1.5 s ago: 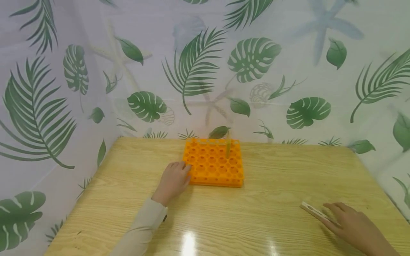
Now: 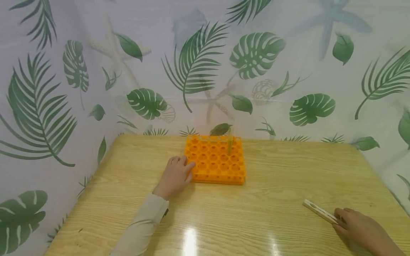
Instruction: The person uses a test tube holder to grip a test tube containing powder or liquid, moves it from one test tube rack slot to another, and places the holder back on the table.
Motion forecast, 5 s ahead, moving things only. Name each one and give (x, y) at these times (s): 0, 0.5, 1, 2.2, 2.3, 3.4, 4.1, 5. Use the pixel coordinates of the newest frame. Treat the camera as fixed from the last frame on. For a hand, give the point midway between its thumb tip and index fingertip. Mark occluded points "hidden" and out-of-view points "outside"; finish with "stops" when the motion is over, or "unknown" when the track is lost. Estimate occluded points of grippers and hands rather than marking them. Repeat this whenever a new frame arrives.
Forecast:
wooden test tube holder: (327, 215) (327, 212) (329, 193) (313, 148) (312, 145) (266, 116) (247, 121) (243, 131)
right hand: (331, 217) (329, 213) (330, 195) (322, 157) (320, 155) (278, 124) (258, 127) (252, 136)

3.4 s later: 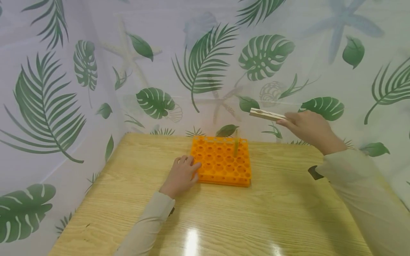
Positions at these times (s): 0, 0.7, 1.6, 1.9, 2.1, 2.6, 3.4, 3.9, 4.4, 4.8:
wooden test tube holder: (274, 117) (255, 122) (251, 132) (250, 134) (250, 135) (249, 140) (248, 148) (247, 150) stops
right hand: (285, 125) (265, 128) (259, 137) (259, 138) (259, 140) (260, 145) (258, 151) (257, 154) stops

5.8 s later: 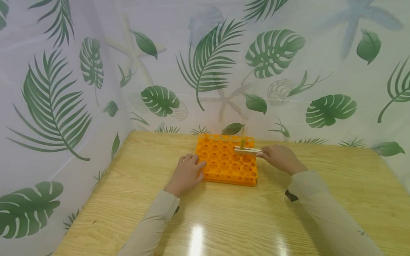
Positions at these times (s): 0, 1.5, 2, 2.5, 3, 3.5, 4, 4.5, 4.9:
wooden test tube holder: (253, 151) (254, 147) (255, 144) (255, 143) (254, 139) (250, 136) (242, 135) (232, 135) (221, 135)
test tube with yellow contents: (243, 143) (244, 139) (243, 136) (244, 135) (243, 132) (239, 130) (231, 129) (221, 129) (210, 131)
right hand: (263, 156) (264, 151) (265, 149) (266, 148) (266, 144) (262, 141) (255, 139) (244, 139) (234, 140)

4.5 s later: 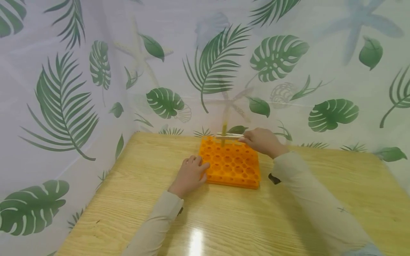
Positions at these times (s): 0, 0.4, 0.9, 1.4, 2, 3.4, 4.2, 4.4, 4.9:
wooden test tube holder: (235, 137) (224, 137) (216, 140) (213, 142) (213, 145) (213, 149) (214, 149) (213, 147) (214, 144)
test tube with yellow contents: (224, 131) (214, 132) (205, 134) (202, 136) (201, 138) (203, 142) stops
right hand: (247, 141) (237, 142) (230, 142) (227, 145) (226, 148) (226, 152) (227, 152) (227, 150) (227, 147)

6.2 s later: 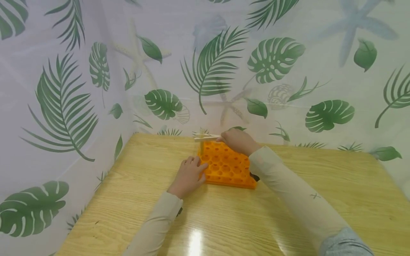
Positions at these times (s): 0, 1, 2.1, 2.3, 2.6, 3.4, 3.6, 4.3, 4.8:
wooden test tube holder: (213, 137) (212, 131) (214, 126) (216, 125) (221, 124) (246, 125) (252, 126) (275, 146) (286, 160)
right hand: (227, 141) (226, 135) (226, 132) (231, 131) (236, 130) (258, 133) (264, 134) (281, 146) (291, 159)

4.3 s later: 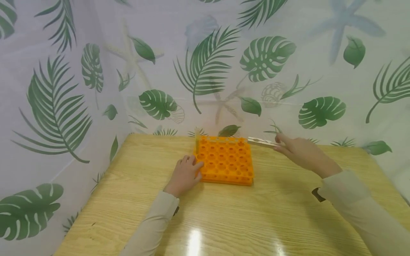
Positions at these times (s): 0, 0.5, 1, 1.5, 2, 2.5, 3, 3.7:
wooden test tube holder: (268, 143) (279, 157) (283, 168) (284, 173) (284, 176) (284, 179) stops
right hand: (275, 144) (284, 156) (286, 164) (288, 171) (288, 175) (288, 177) stops

